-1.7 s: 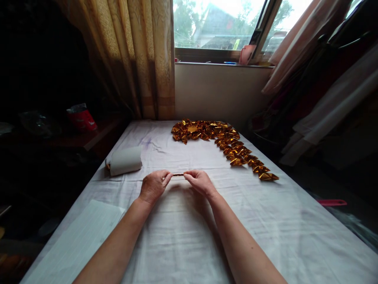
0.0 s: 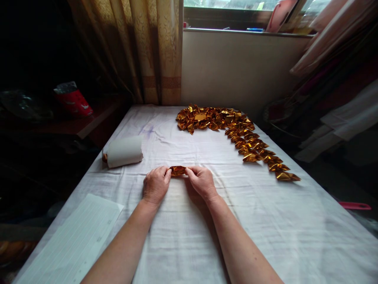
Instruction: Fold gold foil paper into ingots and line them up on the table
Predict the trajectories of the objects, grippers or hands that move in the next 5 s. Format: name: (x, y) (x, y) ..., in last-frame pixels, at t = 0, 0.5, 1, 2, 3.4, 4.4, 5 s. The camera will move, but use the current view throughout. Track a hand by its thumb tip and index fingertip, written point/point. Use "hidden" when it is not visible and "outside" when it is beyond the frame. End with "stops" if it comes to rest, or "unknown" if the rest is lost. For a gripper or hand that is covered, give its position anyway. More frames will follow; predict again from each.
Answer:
folded gold foil ingot: (178, 171) (177, 171) (179, 170) (255, 167) (262, 167) stops
left hand: (169, 170)/(169, 174) (170, 171)/(169, 175) (170, 170)/(170, 173) (170, 171)/(170, 174) (170, 171)/(170, 174) (151, 160)/(145, 153) (134, 162)/(125, 151)
right hand: (186, 169)/(181, 170) (185, 170)/(180, 173) (188, 169)/(186, 170) (268, 169)/(267, 168) (246, 167)/(251, 159) (246, 170)/(248, 161) (244, 171)/(243, 164)

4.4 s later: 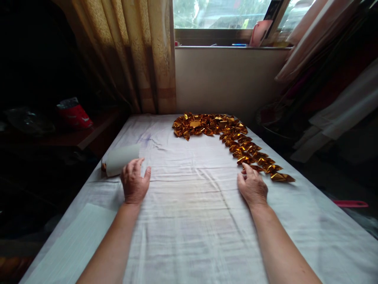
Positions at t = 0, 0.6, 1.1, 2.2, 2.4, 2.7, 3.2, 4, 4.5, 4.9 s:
gold foil sheet with white back: hidden hidden (133, 155) (181, 176) (181, 177) (181, 179) (180, 183) (182, 189) (183, 191) (183, 194)
left hand: (148, 167)/(143, 161) (133, 170)/(123, 160) (132, 168)/(127, 160) (183, 192)/(180, 179) (183, 192)/(179, 181) (184, 196)/(180, 185) (181, 202)/(180, 191) (172, 189)/(173, 190) (174, 194)/(175, 195) (174, 197)/(175, 197)
right hand: (241, 173)/(243, 164) (239, 174)/(238, 167) (239, 175)/(236, 170) (207, 182)/(201, 174) (197, 191)/(191, 179) (194, 192)/(190, 187) (193, 192)/(191, 192) (193, 178)/(191, 177) (192, 183)/(189, 179) (191, 184)/(191, 184)

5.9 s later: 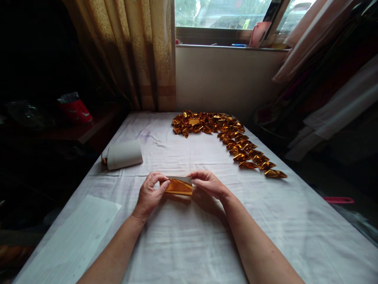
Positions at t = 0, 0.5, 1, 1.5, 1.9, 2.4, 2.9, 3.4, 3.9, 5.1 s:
left hand: (167, 180)/(167, 182) (166, 180)/(165, 181) (165, 180)/(166, 180) (165, 180)/(163, 173) (165, 181)/(166, 177) (166, 181)/(168, 178) (169, 183)/(170, 182) (169, 182)/(170, 182) (170, 188)/(170, 183) (172, 194)/(170, 184)
right hand: (189, 182)/(186, 180) (185, 182)/(184, 182) (187, 179)/(187, 182) (188, 179)/(188, 182) (187, 179)/(186, 184) (187, 180)/(186, 183) (188, 177)/(186, 178) (177, 190)/(176, 193) (174, 189)/(179, 193) (176, 209)/(177, 188)

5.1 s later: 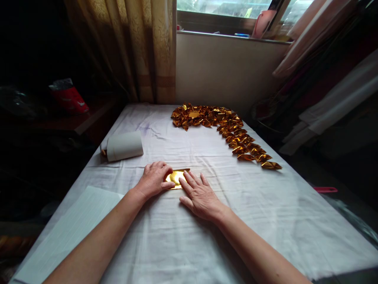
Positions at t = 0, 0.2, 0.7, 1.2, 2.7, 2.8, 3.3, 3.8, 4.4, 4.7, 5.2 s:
left hand: (173, 185)/(170, 175) (174, 183)/(172, 175) (172, 186)/(171, 174) (164, 187)/(168, 174) (178, 183)/(180, 172) (185, 183)/(186, 171) (170, 186)/(171, 172) (170, 187)/(170, 173) (171, 189)/(173, 179) (174, 190)/(175, 185) (173, 186)/(172, 184)

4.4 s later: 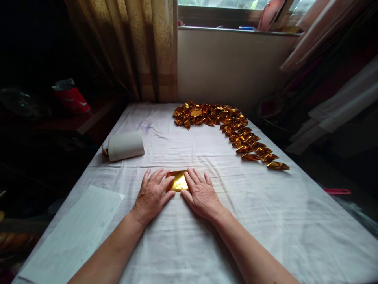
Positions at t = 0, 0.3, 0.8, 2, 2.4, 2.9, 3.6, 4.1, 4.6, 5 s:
left hand: (173, 189)/(175, 179) (175, 190)/(177, 185) (174, 186)/(174, 185) (169, 179)/(168, 183) (169, 180)/(167, 184) (168, 180)/(166, 184) (168, 180)/(168, 179) (172, 181)/(172, 181) (173, 182)/(172, 181) (175, 181)/(172, 181)
right hand: (182, 190)/(184, 174) (182, 190)/(183, 173) (186, 186)/(183, 183) (194, 178)/(194, 183) (193, 178)/(194, 183) (193, 178)/(195, 183) (193, 178)/(193, 177) (190, 178)/(188, 180) (183, 176)/(188, 177) (194, 176)/(195, 176)

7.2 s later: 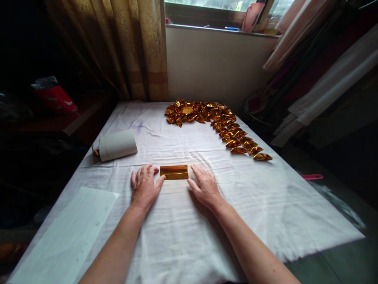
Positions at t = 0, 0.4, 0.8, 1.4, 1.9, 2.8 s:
gold foil sheet with white back: (174, 172) (174, 173) (175, 170) (172, 160) (172, 166) (174, 175)
left hand: (161, 176)/(158, 171) (161, 176)/(158, 172) (159, 173)/(156, 168) (170, 177)/(169, 173) (158, 174)/(165, 168) (161, 181)/(171, 177)
right hand: (189, 180)/(189, 166) (187, 175)/(185, 171) (189, 172)/(189, 173) (173, 178)/(169, 176) (183, 170)/(179, 157) (183, 181)/(179, 180)

